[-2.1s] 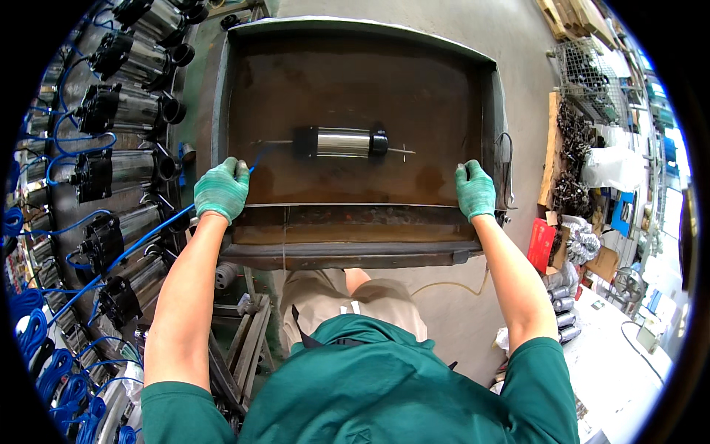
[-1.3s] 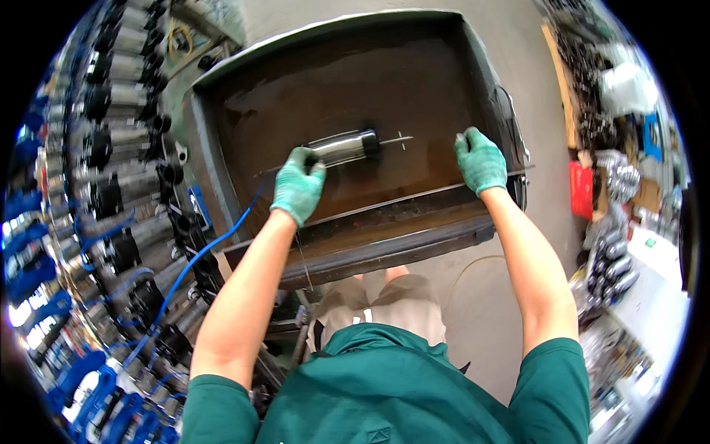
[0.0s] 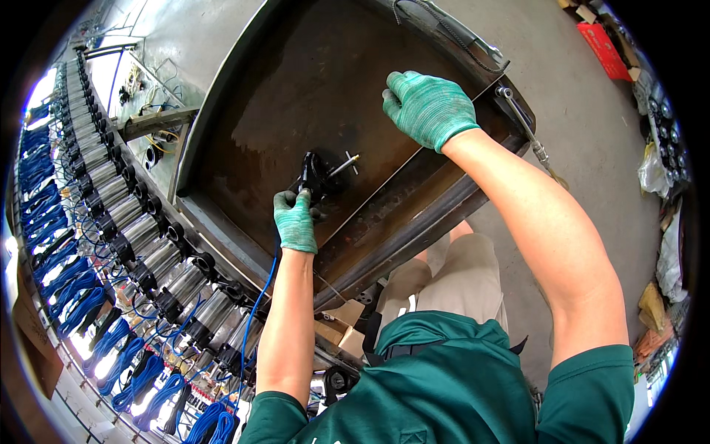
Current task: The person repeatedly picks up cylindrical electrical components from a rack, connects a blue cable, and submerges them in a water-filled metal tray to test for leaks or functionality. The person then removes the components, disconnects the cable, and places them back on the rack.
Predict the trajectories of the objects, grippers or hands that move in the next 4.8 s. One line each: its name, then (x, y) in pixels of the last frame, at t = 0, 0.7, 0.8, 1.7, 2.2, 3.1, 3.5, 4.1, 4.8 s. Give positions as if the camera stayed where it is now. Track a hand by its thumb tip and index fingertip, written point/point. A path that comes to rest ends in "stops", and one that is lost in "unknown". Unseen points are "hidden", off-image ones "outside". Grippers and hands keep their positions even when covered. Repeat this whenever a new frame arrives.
steel cylindrical pump motor with black ends: (316, 178) (318, 177) (319, 177) (270, 278) (344, 275) (359, 258) (361, 255) (360, 249) (359, 263)
blue power cable: (255, 305) (256, 306) (256, 306) (237, 372) (246, 364) (254, 305) stops
thin metal tube fitting: hidden hidden hidden (228, 338) (292, 353) (314, 290) (318, 287) (320, 279) (314, 295)
left hand: (305, 189)/(296, 195) (308, 189)/(298, 196) (308, 189)/(298, 196) (291, 285)/(284, 304) (386, 277)/(372, 281) (307, 299)/(305, 290) (301, 281)/(314, 286) (305, 277)/(316, 274) (300, 294)/(308, 287)
right hand: (389, 93)/(400, 89) (391, 93)/(402, 89) (391, 93)/(402, 88) (357, 230)/(343, 216) (424, 217)/(412, 212) (360, 242)/(349, 229) (365, 241)/(351, 234) (362, 236)/(355, 225) (359, 242)/(353, 234)

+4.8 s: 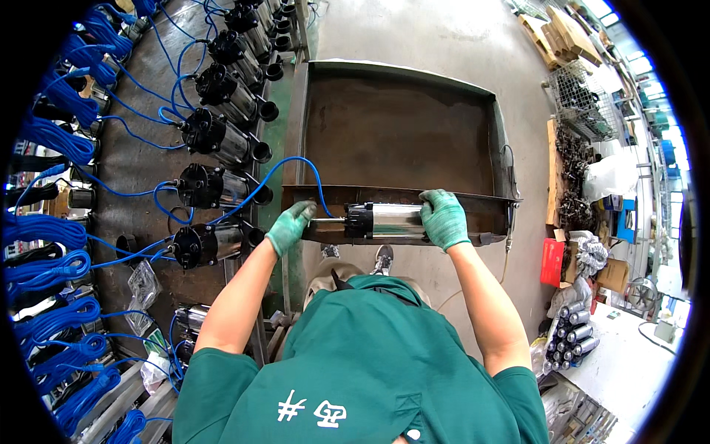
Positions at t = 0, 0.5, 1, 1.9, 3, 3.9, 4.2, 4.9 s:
blue power cable: (266, 179) (266, 179) (266, 179) (266, 179) (266, 179) (271, 170) (270, 187) (279, 221)
thin metal tube fitting: (324, 220) (324, 220) (324, 220) (297, 198) hidden hidden hidden (307, 195)
left hand: (314, 209)/(317, 212) (314, 212)/(316, 216) (311, 213)/(314, 211) (286, 195)/(287, 196) (352, 241)/(348, 209) (295, 160)/(300, 165) (288, 181)/(298, 188) (300, 220)/(313, 230)
right hand: (427, 203)/(424, 198) (427, 202)/(424, 197) (427, 203)/(425, 198) (425, 203)/(424, 197) (439, 225)/(441, 225) (449, 218)/(445, 223) (451, 223)/(443, 212) (447, 224)/(442, 217)

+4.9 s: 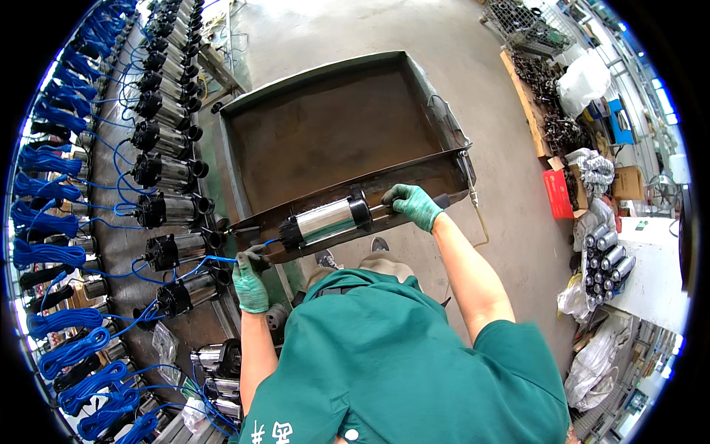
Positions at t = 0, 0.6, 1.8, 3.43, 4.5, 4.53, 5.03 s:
steel cylindrical pump motor with black ends: (325, 221) (323, 220) (387, 190) (378, 199) (382, 198) (383, 197) (388, 189)
blue power cable: (222, 260) (223, 248) (252, 244) (225, 234) (206, 293) (199, 296) (188, 315)
left hand: (239, 253)/(258, 257) (239, 241)/(256, 248) (276, 236)/(312, 227) (248, 212)/(283, 198) (276, 221)/(302, 207) (277, 221)/(303, 207) (271, 219)/(304, 211)
right hand: (390, 203)/(383, 198) (390, 204)/(383, 190) (437, 198)/(437, 189) (411, 191)/(412, 187) (412, 186)/(405, 174) (410, 183)/(403, 170) (411, 170)/(407, 160)

